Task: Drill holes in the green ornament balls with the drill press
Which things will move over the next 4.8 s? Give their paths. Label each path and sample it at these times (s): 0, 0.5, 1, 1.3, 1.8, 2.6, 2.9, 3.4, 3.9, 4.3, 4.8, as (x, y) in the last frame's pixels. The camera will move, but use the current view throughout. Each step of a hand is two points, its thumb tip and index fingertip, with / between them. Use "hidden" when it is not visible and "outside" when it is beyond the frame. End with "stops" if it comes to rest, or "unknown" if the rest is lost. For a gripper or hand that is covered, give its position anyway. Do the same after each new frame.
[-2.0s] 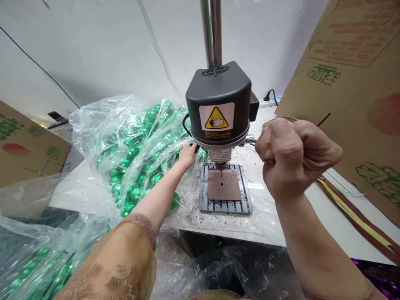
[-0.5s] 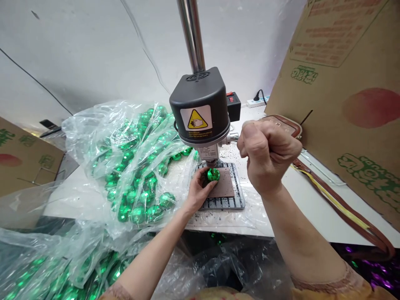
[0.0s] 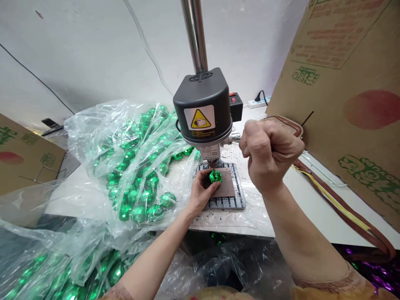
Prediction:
drill press feed lever: (238, 138) (237, 140) (239, 143) (239, 144) (240, 146) (233, 143) (231, 143) (234, 138) (242, 129) (266, 144) (239, 151)
clear plastic bag of green balls: (132, 162) (132, 162) (132, 162) (132, 162) (132, 162) (132, 162) (129, 164) (137, 149) (136, 149) (134, 151) (129, 157)
left hand: (219, 181)/(212, 171) (222, 184)/(214, 172) (222, 184)/(214, 172) (222, 184)/(214, 172) (222, 183)/(214, 173) (209, 253)/(212, 248) (157, 215)/(138, 205) (162, 175)/(162, 165) (164, 183)/(159, 177) (157, 186)/(158, 186) (164, 189)/(165, 177)
right hand: (247, 123)/(253, 157) (246, 129)/(254, 163) (247, 148)/(261, 173) (246, 153)/(260, 178) (242, 159)/(260, 182) (247, 121)/(256, 156) (248, 123)/(255, 158) (246, 123)/(251, 159) (244, 125)/(265, 156) (245, 124)/(267, 154) (248, 126)/(253, 160)

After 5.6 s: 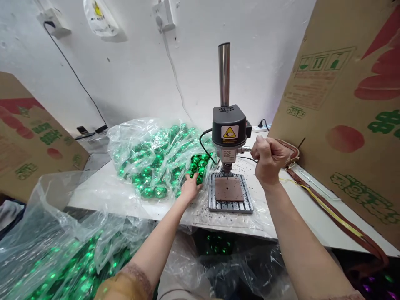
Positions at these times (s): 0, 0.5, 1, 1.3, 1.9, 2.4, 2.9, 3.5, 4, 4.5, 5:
green ornament ball: hidden (211, 178) (220, 182) (223, 181) (225, 183) (228, 184) (229, 184) (229, 184) (229, 184) (229, 184) (233, 254)
left hand: (200, 183)/(197, 174) (206, 172)/(208, 171) (223, 184)/(219, 176) (225, 185)/(222, 174) (229, 187)/(225, 177) (231, 190)/(228, 177) (231, 189)/(227, 177) (232, 190)/(227, 178) (231, 190)/(227, 178) (231, 190)/(227, 177) (231, 265)/(240, 260)
right hand: (258, 137)/(259, 157) (258, 138)/(259, 158) (258, 138)/(260, 157) (258, 137)/(261, 157) (256, 117)/(260, 139) (254, 116)/(260, 137) (258, 136)/(263, 158) (257, 147)/(266, 164) (256, 154)/(265, 169) (259, 135)/(263, 154) (258, 124)/(263, 141)

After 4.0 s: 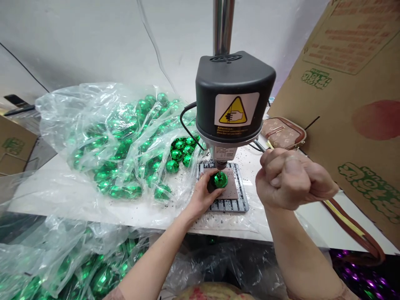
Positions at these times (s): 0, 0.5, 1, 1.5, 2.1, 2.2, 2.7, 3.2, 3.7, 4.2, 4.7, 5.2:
drill press feed lever: (259, 147) (262, 141) (262, 143) (262, 141) (263, 140) (264, 140) (269, 139) (273, 139) (271, 139) (265, 144) stops
green ornament ball: (220, 180) (220, 180) (222, 258) hidden hidden hidden hidden hidden hidden hidden hidden hidden
green ornament ball: hidden hidden hidden hidden (178, 160) (186, 165) (209, 174) (215, 177) (219, 178) stops
left hand: (223, 187)/(218, 171) (223, 186)/(218, 171) (220, 270)/(230, 266) (185, 183)/(192, 173) (189, 160)/(181, 149) (185, 160)/(185, 154) (214, 177)/(208, 164) (218, 181)/(214, 168) (223, 184)/(218, 169) stops
right hand: (279, 158)/(291, 186) (296, 121)/(297, 162) (304, 93)/(307, 137) (302, 99)/(300, 145) (299, 103)/(298, 148) (300, 101)/(297, 148) (300, 100)/(299, 148) (306, 96)/(298, 147) (301, 99)/(298, 149) (291, 141)/(290, 175) (281, 154)/(289, 183) (275, 166)/(284, 190)

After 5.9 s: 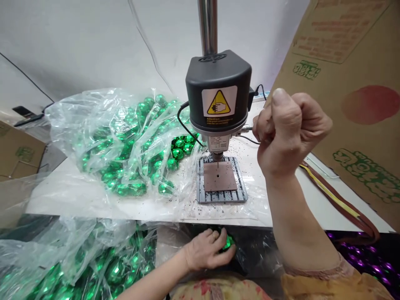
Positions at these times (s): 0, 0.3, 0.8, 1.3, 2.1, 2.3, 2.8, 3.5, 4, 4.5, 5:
green ornament ball: (226, 242) (216, 236) hidden hidden hidden hidden hidden hidden hidden hidden hidden
green ornament ball: hidden hidden (177, 149) (203, 170) (216, 171) (218, 172) (218, 172) (218, 173) (218, 173) (216, 186) hidden
left hand: (228, 251)/(235, 246) (211, 225)/(217, 217) (182, 154)/(182, 146) (202, 168)/(203, 161) (221, 177)/(215, 163) (223, 177)/(217, 163) (223, 177)/(218, 164) (222, 177)/(217, 164) (222, 177)/(217, 165) (222, 192)/(214, 180) (212, 237)/(217, 230)
right hand: (277, 91)/(281, 134) (276, 97)/(276, 137) (274, 100)/(279, 139) (277, 100)/(276, 140) (276, 98)/(277, 140) (272, 89)/(278, 132) (273, 121)/(276, 156) (268, 137)/(278, 164) (262, 148)/(273, 170) (277, 87)/(280, 133) (275, 97)/(279, 137)

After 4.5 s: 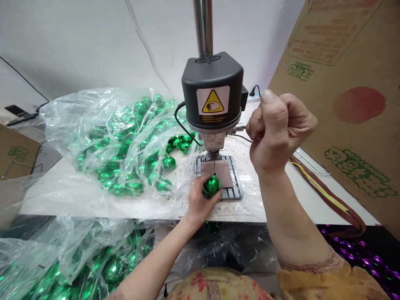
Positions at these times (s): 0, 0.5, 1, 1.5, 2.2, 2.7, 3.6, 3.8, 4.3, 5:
green ornament ball: hidden hidden (184, 144) (193, 162) (210, 168) (215, 171) (215, 171) (215, 171) (215, 171) (224, 232)
left hand: (218, 191)/(211, 179) (208, 235)/(214, 228) (190, 150)/(188, 144) (193, 161)/(187, 156) (214, 173)/(208, 163) (220, 176)/(212, 164) (220, 177)/(213, 164) (220, 177)/(213, 164) (221, 177)/(214, 164) (227, 243)/(227, 227)
right hand: (264, 90)/(269, 132) (263, 99)/(268, 136) (263, 102)/(267, 139) (265, 103)/(265, 140) (264, 103)/(265, 141) (262, 81)/(266, 123) (262, 128)/(267, 157) (261, 134)/(270, 160) (254, 146)/(267, 167) (263, 94)/(269, 134)

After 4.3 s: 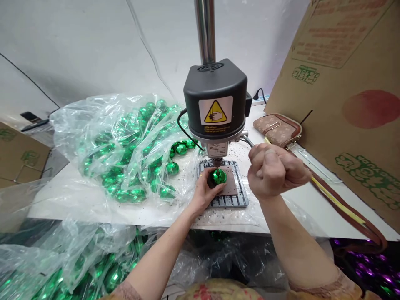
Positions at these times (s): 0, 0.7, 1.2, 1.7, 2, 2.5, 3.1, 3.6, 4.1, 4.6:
green ornament ball: (219, 177) (228, 242) hidden hidden hidden hidden hidden hidden hidden hidden
green ornament ball: hidden hidden hidden (184, 162) (204, 173) (212, 174) (219, 176) stops
left hand: (224, 182)/(217, 169) (232, 253)/(232, 236) (190, 189)/(200, 183) (189, 168)/(186, 155) (201, 170)/(202, 163) (217, 179)/(212, 166) (223, 183)/(217, 169) stops
right hand: (261, 154)/(274, 176) (271, 102)/(277, 143) (270, 110)/(276, 147) (270, 112)/(274, 151) (272, 113)/(272, 151) (270, 112)/(270, 152) (270, 99)/(271, 142) (272, 127)/(272, 162) (268, 142)/(276, 168) (261, 153)/(271, 175)

